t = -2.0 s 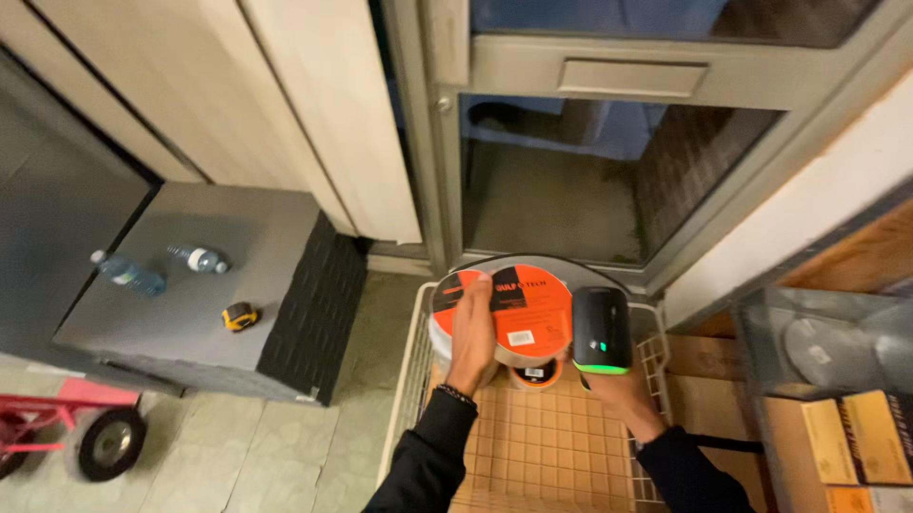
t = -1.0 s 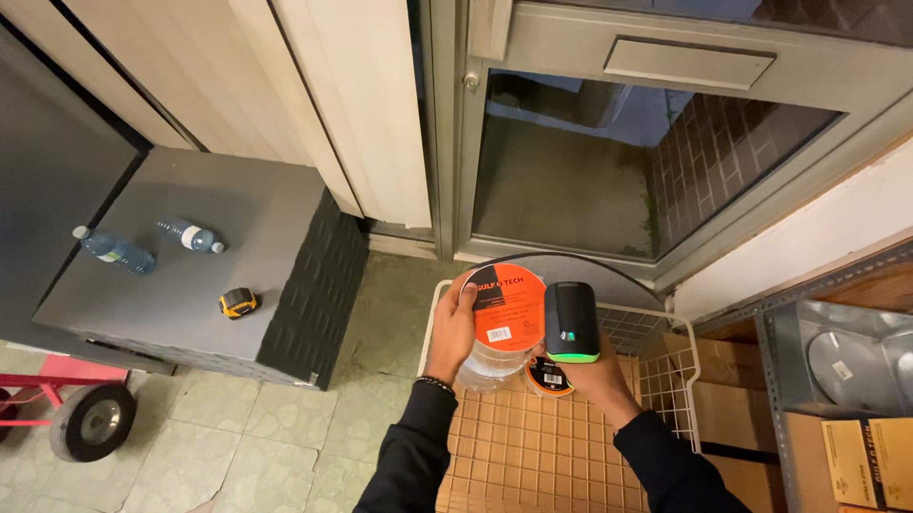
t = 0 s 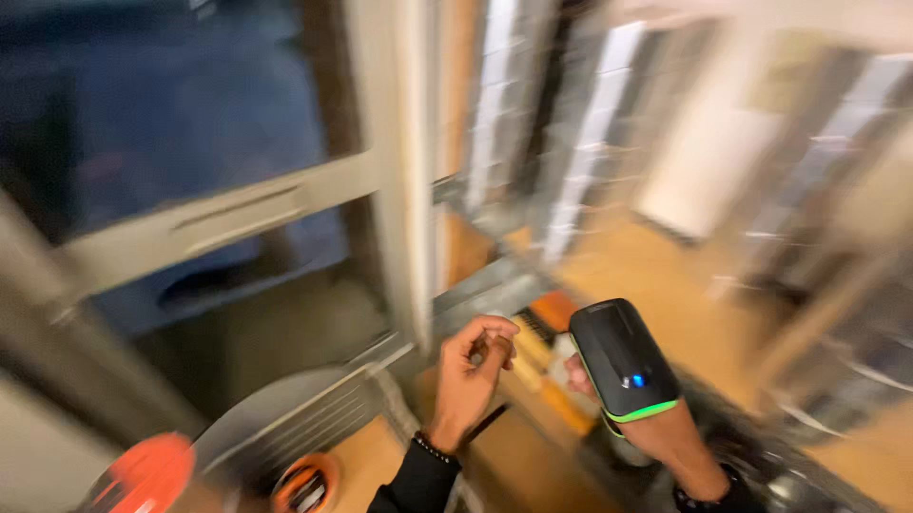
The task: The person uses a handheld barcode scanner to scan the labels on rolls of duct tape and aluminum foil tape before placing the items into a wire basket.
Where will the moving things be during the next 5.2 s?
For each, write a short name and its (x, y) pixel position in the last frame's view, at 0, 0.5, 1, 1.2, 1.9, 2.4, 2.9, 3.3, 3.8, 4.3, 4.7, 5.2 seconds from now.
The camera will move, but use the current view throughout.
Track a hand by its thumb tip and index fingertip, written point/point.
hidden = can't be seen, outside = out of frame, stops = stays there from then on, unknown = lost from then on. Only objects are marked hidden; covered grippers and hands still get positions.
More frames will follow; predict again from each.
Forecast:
black and green barcode scanner: (623, 361) outside outside outside (664, 307) (511, 355) (476, 384) (468, 387) (460, 372) (418, 406) (387, 442) (377, 461)
foil tape roll with black and orange label: hidden outside outside outside (566, 289) (438, 359) (364, 380) (358, 384) (361, 391) (357, 443) (324, 477) (317, 484)
left hand: (500, 333)/(515, 336) outside outside outside (605, 369)/(513, 238) (397, 336)/(409, 341) (323, 368)/(329, 367) (317, 370)/(327, 367) (319, 377)/(328, 376) (318, 410)/(333, 435) (290, 478)/(301, 472) (307, 502)/(288, 489)
right hand: (580, 383)/(572, 365) outside outside outside (608, 318)/(631, 303) (473, 376)/(487, 380) (474, 429)/(498, 426) (476, 434)/(496, 429) (453, 416)/(453, 400) (392, 441)/(406, 432) (359, 471)/(368, 465) (353, 487)/(360, 480)

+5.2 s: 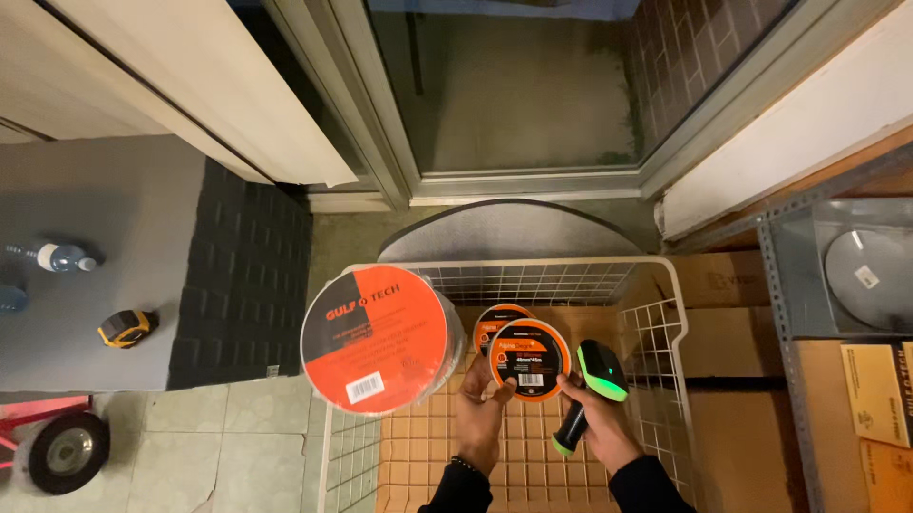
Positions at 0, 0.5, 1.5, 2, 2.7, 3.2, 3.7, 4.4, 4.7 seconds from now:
black and green barcode scanner: (599, 373) (579, 352) (651, 405) outside hidden hidden hidden hidden hidden
foil tape roll with black and orange label: (528, 359) (510, 341) stops
left hand: (515, 382)/(498, 345) (503, 362)/(482, 338) (548, 401)/(549, 400) outside unknown
right hand: (557, 380)/(566, 374) (541, 360)/(546, 356) (609, 410)/(608, 412) outside unknown

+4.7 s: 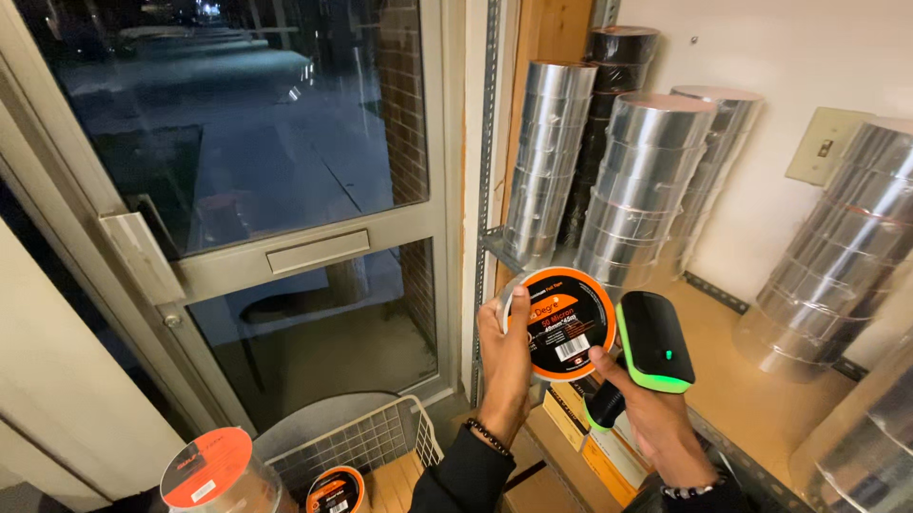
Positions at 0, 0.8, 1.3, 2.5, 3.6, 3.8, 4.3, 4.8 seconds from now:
black and green barcode scanner: (652, 343) (603, 375) (596, 376) (427, 446) (375, 463) (376, 465) (395, 477) (490, 453)
foil tape roll with black and orange label: (561, 325) (478, 352) (475, 356) (373, 464) (331, 484) stops
left hand: (518, 292)/(519, 294) (439, 326)/(441, 333) (439, 327)/(443, 341) (357, 454)/(343, 462) (320, 492)/(305, 485) (318, 490)/(305, 487) outside (455, 447)/(457, 442)
right hand: (596, 354)/(609, 350) (608, 422)/(606, 425) (598, 428)/(601, 426) (399, 466)/(408, 464) (351, 480)/(361, 480) (351, 480)/(363, 483) (372, 492)/(379, 494) (464, 468)/(476, 465)

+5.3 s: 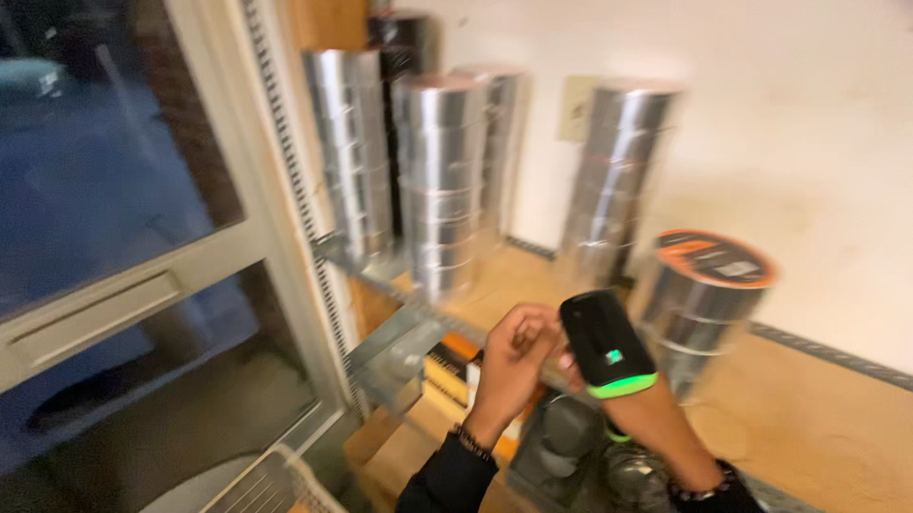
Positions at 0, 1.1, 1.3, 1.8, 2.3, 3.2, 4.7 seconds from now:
black and green barcode scanner: (606, 345) (873, 270) (809, 258) (595, 278) (488, 291) (454, 339) (297, 505)
foil tape roll with black and orange label: (710, 278) (731, 260) (678, 262) (503, 288) (392, 326) (347, 351) outside
left hand: (554, 323)/(558, 324) (743, 330)/(708, 244) (688, 333)/(664, 251) (467, 283)/(433, 249) (342, 307)/(356, 308) (290, 338)/(311, 336) outside
right hand: (574, 368)/(580, 347) (802, 263)/(824, 245) (732, 274)/(750, 281) (551, 294)/(559, 295) (451, 319)/(454, 280) (465, 391)/(464, 388) outside

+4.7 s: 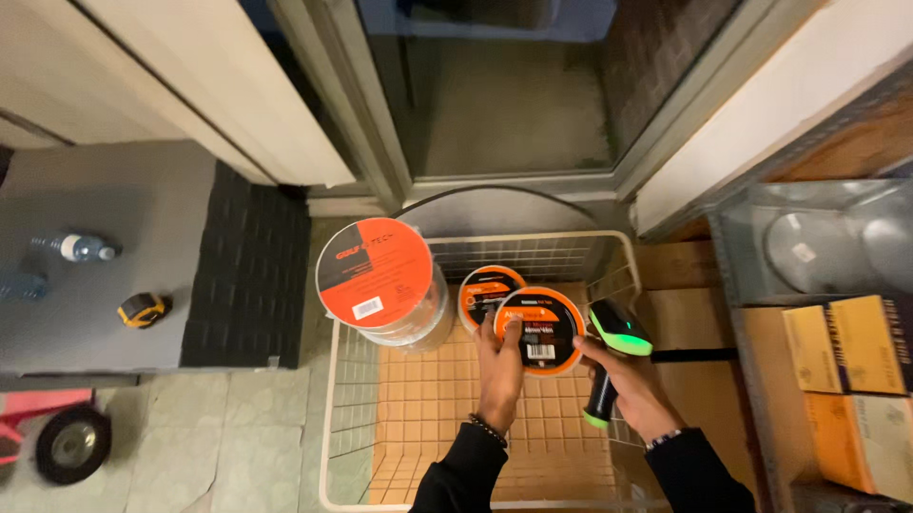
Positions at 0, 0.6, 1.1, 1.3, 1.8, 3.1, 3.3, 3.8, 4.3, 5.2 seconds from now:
black and green barcode scanner: (616, 332) (559, 292) (555, 288) (573, 293) outside hidden hidden hidden hidden hidden
foil tape roll with black and orange label: (538, 331) (497, 294) (494, 291) (503, 288) stops
left hand: (513, 315)/(493, 308) (501, 299)/(472, 281) (498, 296)/(462, 279) (519, 308)/(472, 277) (911, 452)/outside unknown
right hand: (573, 342)/(586, 337) (525, 306)/(547, 305) (525, 302)/(544, 305) (537, 306)/(552, 305) (907, 475)/(891, 447) unknown

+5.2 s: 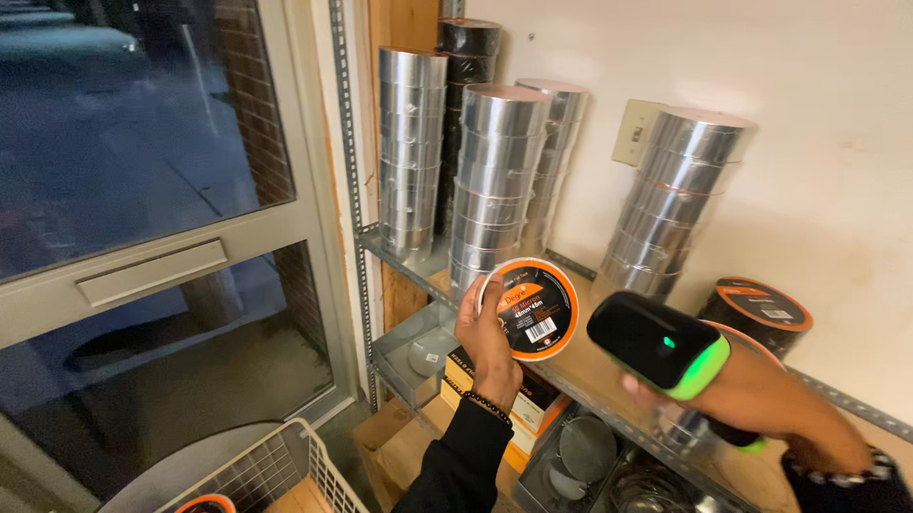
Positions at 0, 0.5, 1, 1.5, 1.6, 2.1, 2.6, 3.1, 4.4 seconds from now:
black and green barcode scanner: (656, 346) (522, 352) (372, 443) (291, 482) (281, 480) (263, 482) (274, 467) (417, 422) (911, 407)
foil tape roll with black and orange label: (528, 309) (447, 368) (300, 475) outside (200, 512) outside outside outside hidden
left hand: (496, 277)/(486, 274) (420, 336)/(424, 333) (248, 474)/(254, 485) outside (173, 508)/(149, 510) outside outside/(160, 512) (365, 416)/(378, 420) (805, 341)/(753, 278)
right hand: (623, 390)/(637, 374) (487, 369)/(499, 364) (341, 468)/(351, 459) (256, 510)/outside (242, 510)/(275, 505) (224, 509)/(264, 500) (242, 489)/(255, 488) (387, 442)/(394, 424) (849, 395)/(847, 387)

